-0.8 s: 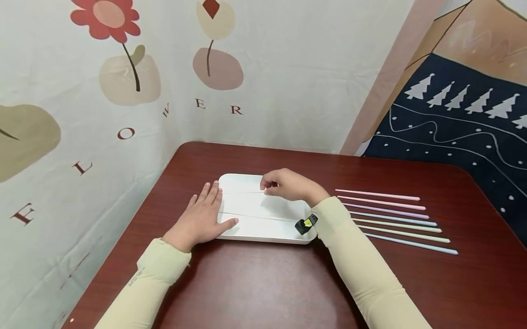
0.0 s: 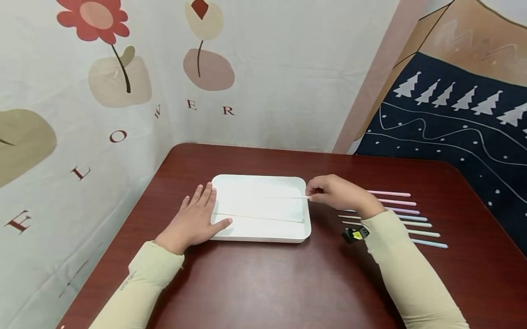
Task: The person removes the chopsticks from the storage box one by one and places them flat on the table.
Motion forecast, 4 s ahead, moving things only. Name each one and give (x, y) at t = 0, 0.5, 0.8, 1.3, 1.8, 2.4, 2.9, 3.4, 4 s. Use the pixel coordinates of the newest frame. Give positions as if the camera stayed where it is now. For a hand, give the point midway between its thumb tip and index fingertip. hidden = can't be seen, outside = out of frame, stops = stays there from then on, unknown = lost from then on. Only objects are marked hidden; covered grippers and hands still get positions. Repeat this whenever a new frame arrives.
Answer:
white chopstick: (312, 197) (346, 211) (365, 223) (394, 237) (400, 242) stops
right hand: (302, 199) (336, 213) (351, 223) (378, 237) (386, 243) (384, 242) (342, 210) (284, 196) (251, 208)

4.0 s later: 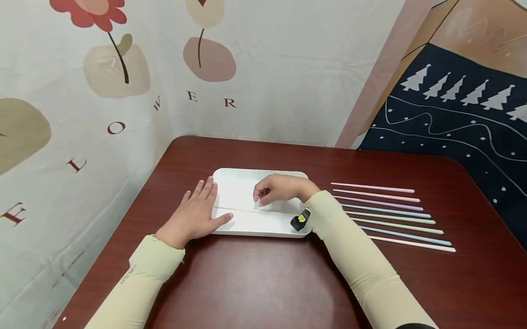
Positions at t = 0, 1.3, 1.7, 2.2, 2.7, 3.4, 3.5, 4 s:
white chopstick: (259, 211) (258, 203) (257, 203) (259, 197) (263, 191) (318, 193) (328, 196) (372, 216)
right hand: (253, 204) (245, 205) (245, 202) (249, 197) (255, 192) (306, 195) (316, 197) (357, 217)

